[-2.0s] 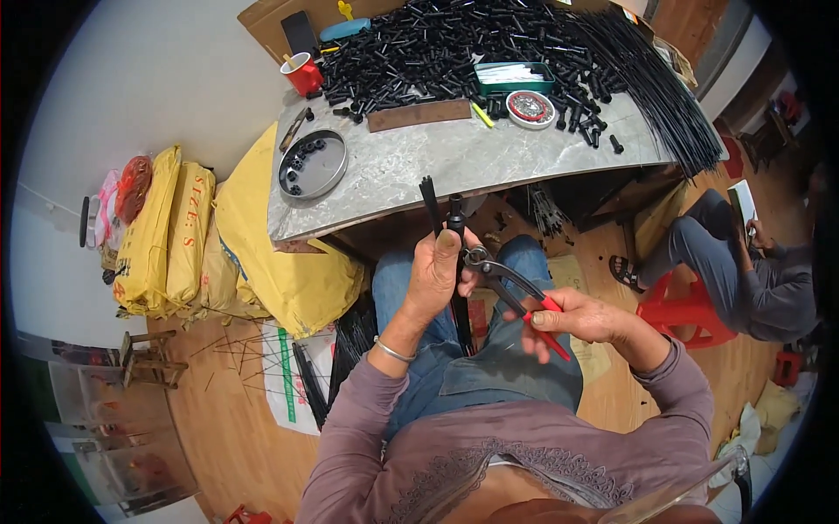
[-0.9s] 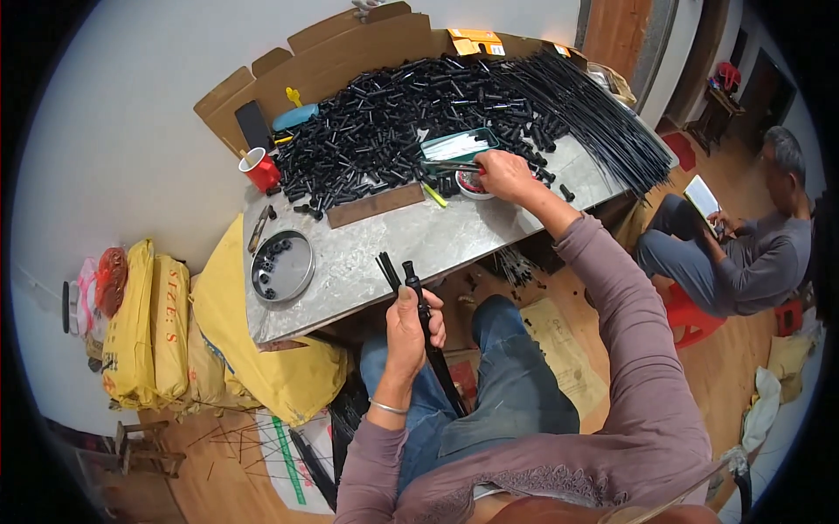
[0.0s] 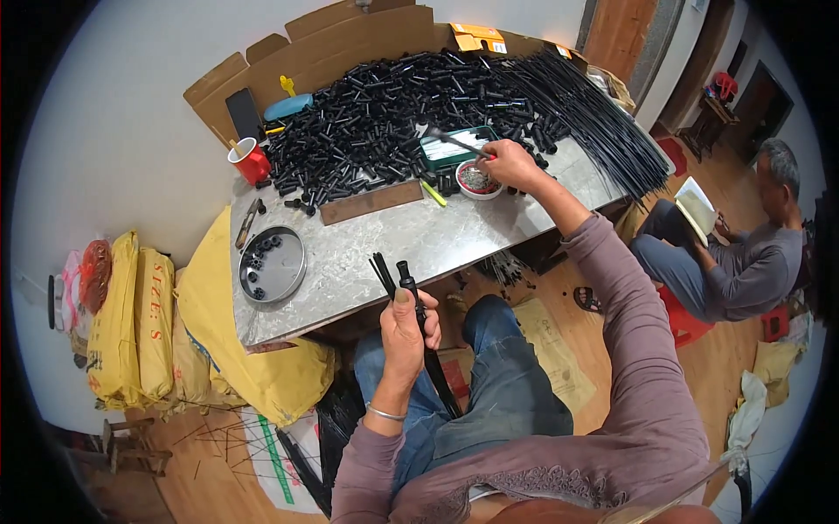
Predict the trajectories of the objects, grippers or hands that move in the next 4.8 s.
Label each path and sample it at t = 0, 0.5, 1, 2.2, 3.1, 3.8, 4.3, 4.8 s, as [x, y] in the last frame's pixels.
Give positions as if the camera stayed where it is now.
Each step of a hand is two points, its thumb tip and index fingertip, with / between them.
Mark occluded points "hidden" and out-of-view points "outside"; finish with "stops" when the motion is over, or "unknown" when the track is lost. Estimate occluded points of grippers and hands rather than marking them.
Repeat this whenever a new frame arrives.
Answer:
red-handled pincers: [469, 147] [461, 264] [463, 283] [439, 301] [462, 372] [473, 367] [475, 357] [421, 230]
bundle of black umbrella ribs: [423, 341] [427, 342] [417, 363] [406, 361] [402, 370] [415, 370] [417, 365] [315, 297]
left hand: [397, 289]/[432, 305] [408, 303]/[437, 303] [392, 323]/[415, 307] [384, 323]/[412, 311] [362, 323]/[418, 330] [375, 323]/[426, 338] [382, 316]/[428, 330] [323, 284]/[335, 291]
right hand: [481, 166]/[485, 162] [436, 297]/[428, 294] [440, 305]/[437, 315] [419, 325]/[413, 334] [465, 395]/[448, 385] [474, 384]/[483, 388] [471, 378]/[485, 379] [417, 252]/[435, 229]

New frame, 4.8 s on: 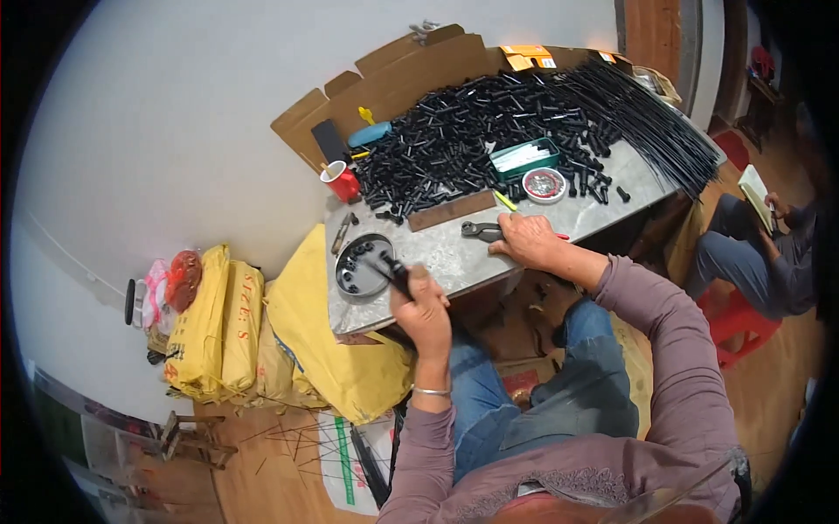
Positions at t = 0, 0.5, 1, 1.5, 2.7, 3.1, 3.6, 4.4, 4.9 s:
bundle of black umbrella ribs: [404, 280] [491, 326] [559, 316] [517, 355] [498, 359] [492, 355] [490, 347] [508, 345] [512, 345]
left hand: [411, 268]/[421, 277] [344, 313]/[372, 311] [565, 318]/[554, 297] [500, 318]/[501, 314] [460, 299]/[464, 302] [356, 263]/[348, 261] [409, 260]/[412, 261] [461, 290]/[476, 294] [466, 296]/[477, 296]
right hand: [493, 252]/[508, 231] [565, 323]/[546, 312] [534, 339]/[541, 332] [502, 338]/[510, 333] [486, 332]/[487, 332] [477, 335]/[477, 332] [472, 330]/[473, 330] [488, 337]/[492, 339] [490, 334]/[494, 336]

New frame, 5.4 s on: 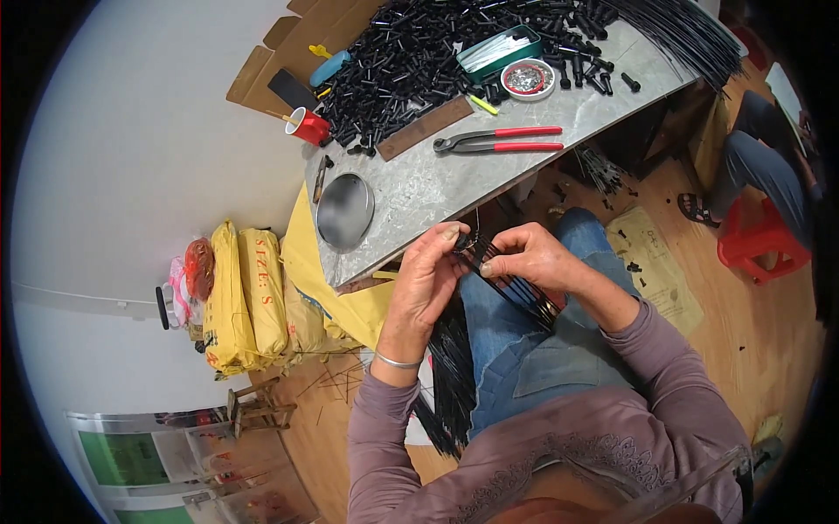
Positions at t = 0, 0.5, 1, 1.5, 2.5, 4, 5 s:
red-handled pincers: [493, 140] [493, 140] [493, 140] [493, 140] [493, 140] [492, 141] [513, 223]
bundle of black umbrella ribs: [510, 286] [512, 285] [507, 281] [507, 282] [487, 296] [478, 319] [475, 312]
small black plastic cap: [461, 241] [461, 233] [461, 232] [480, 225] [444, 257] [431, 279] [443, 262]
left hand: [446, 233]/[462, 224] [466, 238]/[467, 220] [461, 242]/[460, 219] [466, 232]/[483, 212] [467, 261]/[464, 250] [397, 283]/[447, 266] [408, 261]/[454, 247]
right hand: [485, 270]/[492, 273] [482, 257]/[492, 262] [483, 253]/[490, 258] [491, 258]/[510, 261] [474, 257]/[483, 266] [505, 151]/[510, 136] [547, 218]/[539, 206]

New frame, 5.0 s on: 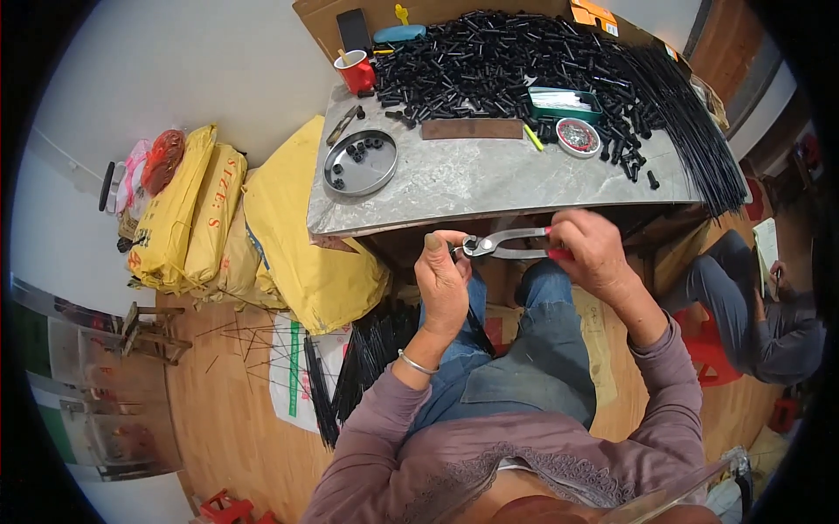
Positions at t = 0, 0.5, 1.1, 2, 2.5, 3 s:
red-handled pincers: [530, 244] [533, 298] [537, 329] [524, 312] [520, 308] [514, 310]
bundle of black umbrella ribs: [469, 308] [480, 321] [472, 328] [467, 323] stops
small black plastic cap: [458, 252] [453, 269] [466, 284] [467, 278] stops
left hand: [430, 236]/[467, 243] [432, 246]/[475, 270] [448, 263]/[477, 282] [444, 249]/[484, 279] [442, 242]/[484, 282] [446, 237]/[484, 284]
right hand: [555, 251]/[560, 238] [542, 318]/[540, 318] [543, 347]/[547, 354] [532, 336]/[526, 348] [530, 331]/[516, 338] [512, 325]/[532, 351]

